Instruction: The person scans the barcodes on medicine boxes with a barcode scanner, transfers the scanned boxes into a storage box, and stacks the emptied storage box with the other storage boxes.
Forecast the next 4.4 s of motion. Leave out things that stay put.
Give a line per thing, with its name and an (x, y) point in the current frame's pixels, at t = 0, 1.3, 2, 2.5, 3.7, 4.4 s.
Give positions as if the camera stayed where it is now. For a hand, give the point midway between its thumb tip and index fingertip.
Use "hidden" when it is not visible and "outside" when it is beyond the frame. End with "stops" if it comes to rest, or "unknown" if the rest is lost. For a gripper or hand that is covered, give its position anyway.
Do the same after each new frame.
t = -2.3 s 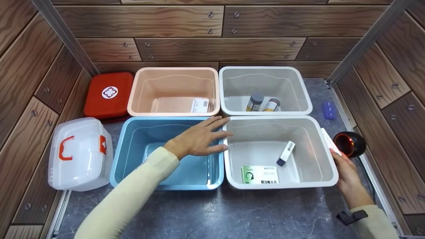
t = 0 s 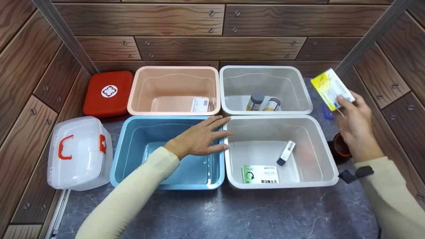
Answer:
yellow and white medicine box: (332, 89) (196, 87) (178, 97) stops
green and white medicine box: (260, 175) (260, 175) (260, 175) (260, 175) (261, 175) (261, 145)
right hand: (339, 95) (208, 88) (204, 94) (241, 112) (264, 172) (267, 147)

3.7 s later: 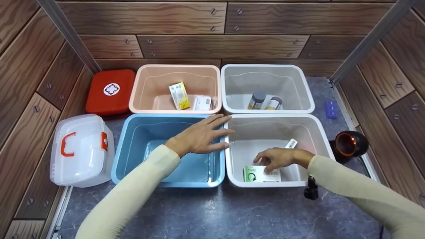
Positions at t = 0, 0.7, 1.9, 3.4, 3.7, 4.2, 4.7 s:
green and white medicine box: (262, 174) (262, 144) (342, 133) (341, 125) (326, 102) (251, 79) (209, 80)
right hand: (265, 171) (268, 145) (349, 132) (352, 123) (337, 104) (265, 83) (222, 84)

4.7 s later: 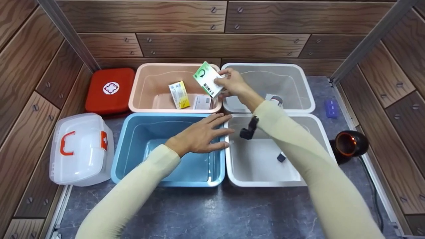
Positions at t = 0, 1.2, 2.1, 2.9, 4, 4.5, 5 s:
green and white medicine box: (209, 79) (182, 104) stops
blue and white medicine box: (282, 157) (282, 157) (282, 157) (286, 154) (296, 131) (322, 123) (348, 126)
right hand: (222, 83) (225, 98) (283, 144) (291, 153) (301, 132) (331, 124) (354, 127)

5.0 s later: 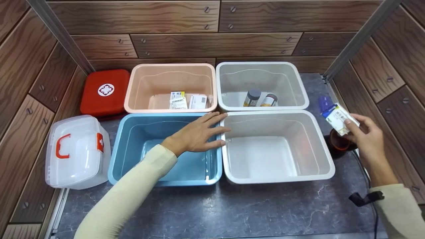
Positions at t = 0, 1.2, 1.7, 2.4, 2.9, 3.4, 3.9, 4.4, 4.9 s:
blue and white medicine box: (340, 119) (322, 129) (337, 108) (275, 73) (226, 71) (192, 85) (190, 88) (191, 97) (191, 97)
right hand: (347, 122) (325, 138) (342, 113) (283, 79) (236, 75) (204, 90) (200, 91) (219, 90) (270, 101)

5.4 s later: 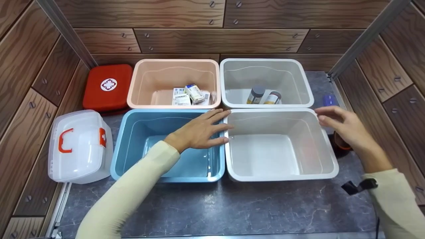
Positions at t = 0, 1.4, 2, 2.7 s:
white plastic storage box: (279, 144) (280, 144) (280, 144) (298, 129)
left hand: (236, 136) (236, 116) (237, 116) (244, 93)
right hand: (319, 118) (328, 146) (331, 146) (357, 129)

